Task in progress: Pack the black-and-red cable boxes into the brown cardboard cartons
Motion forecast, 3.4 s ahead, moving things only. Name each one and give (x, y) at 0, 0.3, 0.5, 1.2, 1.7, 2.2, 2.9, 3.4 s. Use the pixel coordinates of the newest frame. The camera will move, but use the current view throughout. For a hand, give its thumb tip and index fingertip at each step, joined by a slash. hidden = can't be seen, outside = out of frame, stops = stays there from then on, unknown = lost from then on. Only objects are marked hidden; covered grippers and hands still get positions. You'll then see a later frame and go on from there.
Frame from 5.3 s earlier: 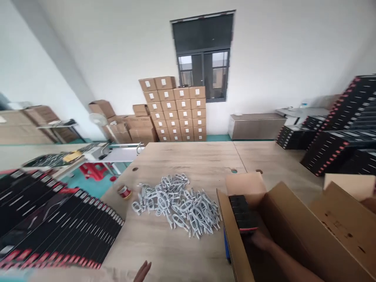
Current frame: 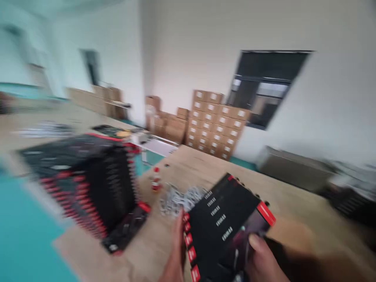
bunch of black-and-red cable boxes: (224, 231) outside outside outside hidden outside outside outside
left hand: (197, 264)/(184, 207) outside outside outside outside outside outside outside
right hand: (242, 235)/(217, 235) outside unknown

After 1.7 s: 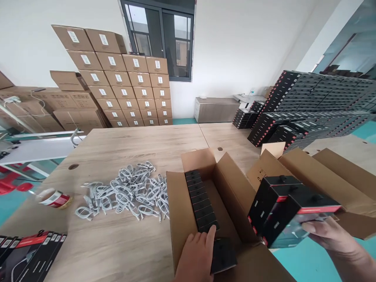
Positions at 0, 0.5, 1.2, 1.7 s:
bunch of black-and-red cable boxes: (288, 211) (235, 200) (249, 227) (271, 220)
left hand: (207, 275)/(214, 231) (210, 280)/(211, 247) (235, 241)/(231, 210) (220, 221)/(222, 217)
right hand: (303, 224)/(289, 225) (241, 217)/(230, 187) (264, 244)/(248, 227) (283, 223)/(272, 224)

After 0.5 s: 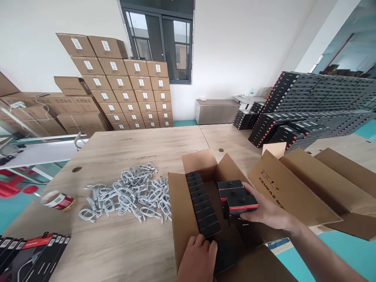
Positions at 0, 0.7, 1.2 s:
bunch of black-and-red cable boxes: (237, 201) (251, 228) (273, 220)
left hand: (213, 281)/(214, 249) (237, 241)/(233, 211) (222, 221)/(224, 218)
right hand: (242, 217)/(232, 187) (266, 244)/(250, 228) (285, 223)/(275, 225)

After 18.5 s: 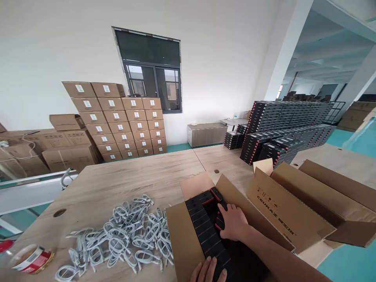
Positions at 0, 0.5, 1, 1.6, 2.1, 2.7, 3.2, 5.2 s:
open brown printed cardboard carton: (291, 205) (291, 205) (291, 205) (291, 205) (291, 205) (291, 205) (291, 205) (306, 193)
right hand: (225, 236)/(219, 204) (263, 274)/(225, 235) (237, 244)/(221, 219) (212, 208)/(208, 200) (209, 200)/(211, 193) (198, 210)/(191, 199) (193, 205)/(191, 200) (291, 194)/(289, 171)

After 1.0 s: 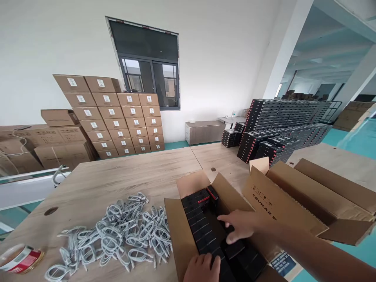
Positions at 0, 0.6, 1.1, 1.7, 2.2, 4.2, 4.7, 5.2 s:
open brown printed cardboard carton: (285, 199) (285, 199) (285, 199) (285, 199) (285, 199) (301, 193) (279, 207) (372, 213)
right hand: (231, 243)/(216, 218) (207, 207)/(204, 198) (204, 199)/(207, 192) (193, 208)/(187, 198) (188, 204)/(187, 199) (287, 194)/(286, 170) (285, 227)/(285, 231) outside/(335, 138)

